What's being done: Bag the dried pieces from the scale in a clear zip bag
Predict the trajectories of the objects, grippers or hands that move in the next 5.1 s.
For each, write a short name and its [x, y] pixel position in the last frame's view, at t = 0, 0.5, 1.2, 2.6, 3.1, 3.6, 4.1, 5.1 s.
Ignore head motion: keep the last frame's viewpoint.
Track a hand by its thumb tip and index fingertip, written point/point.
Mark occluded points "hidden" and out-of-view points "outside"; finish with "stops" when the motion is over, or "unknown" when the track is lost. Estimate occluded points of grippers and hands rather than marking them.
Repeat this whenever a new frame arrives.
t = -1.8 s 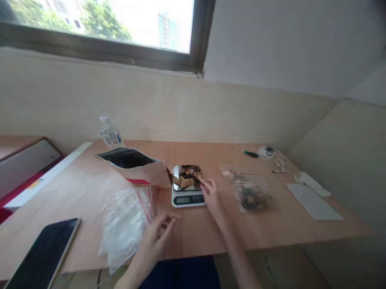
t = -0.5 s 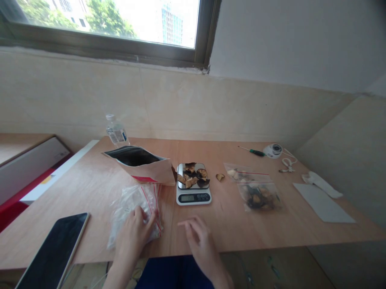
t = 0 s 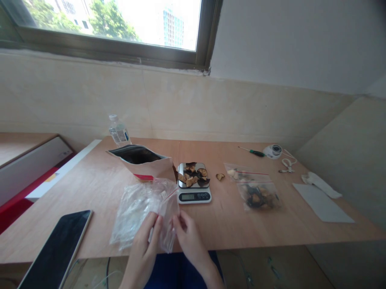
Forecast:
clear zip bag with red seal: [164, 210] [177, 193] [157, 177] [172, 212] [172, 215] [173, 214] [176, 213] [176, 211]
brown paper pouch with red label: [147, 165] [146, 163] [144, 149] stops
bunch of dried brown pieces: [194, 175] [194, 175] [192, 175] [181, 191] [189, 174] [191, 174] [192, 173] [174, 201]
left hand: [159, 221]/[161, 226] [167, 190]/[172, 191] [153, 177]/[158, 179] [170, 200]/[173, 205] [164, 201]/[167, 189] stops
right hand: [175, 213]/[172, 222] [201, 188]/[201, 174] [202, 180]/[201, 170] [185, 201]/[177, 193] [183, 199]/[176, 188] [196, 181]/[196, 175] [195, 174]/[198, 173] [187, 175]/[186, 171]

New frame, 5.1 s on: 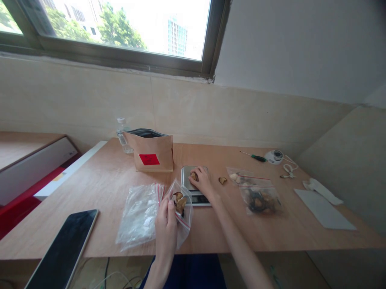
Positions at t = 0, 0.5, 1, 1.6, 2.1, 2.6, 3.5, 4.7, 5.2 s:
clear zip bag with red seal: [182, 212] [184, 212] [182, 214] [173, 212] [198, 206] [204, 218] [201, 208] stops
bunch of dried brown pieces: [180, 202] [182, 202] [180, 203] [174, 203] [199, 211] [206, 223] [203, 210] stops
left hand: [172, 201]/[175, 191] [176, 199]/[178, 191] [171, 200]/[175, 189] [157, 202]/[160, 189] [176, 208]/[172, 191] [185, 210]/[182, 207] [186, 196]/[189, 197] [182, 197]/[183, 196] [180, 197]/[182, 196]
right hand: [191, 177]/[190, 174] [197, 168]/[196, 168] [185, 190]/[176, 187] [192, 208]/[188, 190] [207, 209]/[209, 185] [211, 210]/[204, 199] [220, 196]/[211, 198] [219, 197]/[212, 196] [221, 198]/[216, 198]

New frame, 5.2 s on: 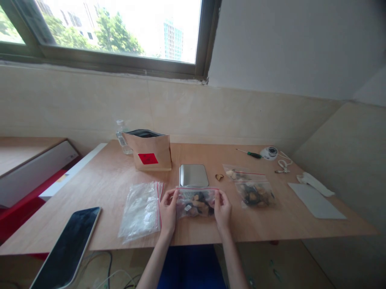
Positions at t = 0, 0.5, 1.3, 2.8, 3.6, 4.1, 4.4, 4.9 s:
clear zip bag with red seal: [196, 203] [196, 202] [197, 205] [195, 206] [195, 209] [192, 209] stops
bunch of dried brown pieces: [198, 206] [198, 204] [199, 206] [197, 207] [196, 211] [192, 209] [192, 208] [193, 212]
left hand: [178, 192]/[179, 191] [179, 192]/[180, 191] [183, 194]/[185, 194] [184, 194]/[185, 195] [191, 199]/[192, 200] [184, 198]/[187, 200] [186, 197]/[187, 196] [177, 195]/[182, 202]
right hand: [217, 192]/[212, 193] [217, 191]/[212, 193] [211, 192]/[209, 192] [207, 194]/[204, 194] [199, 200]/[196, 196] [197, 196]/[194, 202] [198, 197]/[195, 199] [206, 198]/[204, 204]

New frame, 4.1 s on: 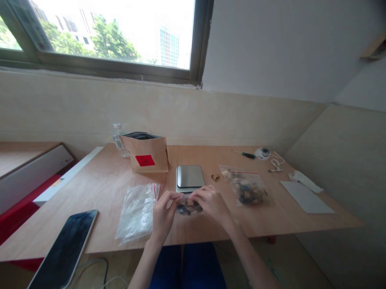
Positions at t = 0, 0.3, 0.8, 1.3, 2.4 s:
clear zip bag with red seal: [188, 208] [188, 207] [188, 209] [247, 196] [253, 194]
bunch of dried brown pieces: [189, 208] [189, 207] [190, 211] [249, 197] [253, 195]
left hand: [181, 198]/[184, 199] [182, 197]/[184, 196] [174, 194]/[179, 201] [170, 191]/[179, 199] [131, 145]/[135, 140]
right hand: [194, 196]/[191, 201] [194, 196]/[191, 198] [202, 197]/[200, 203] [256, 184]/[253, 180] [216, 177]/[213, 175]

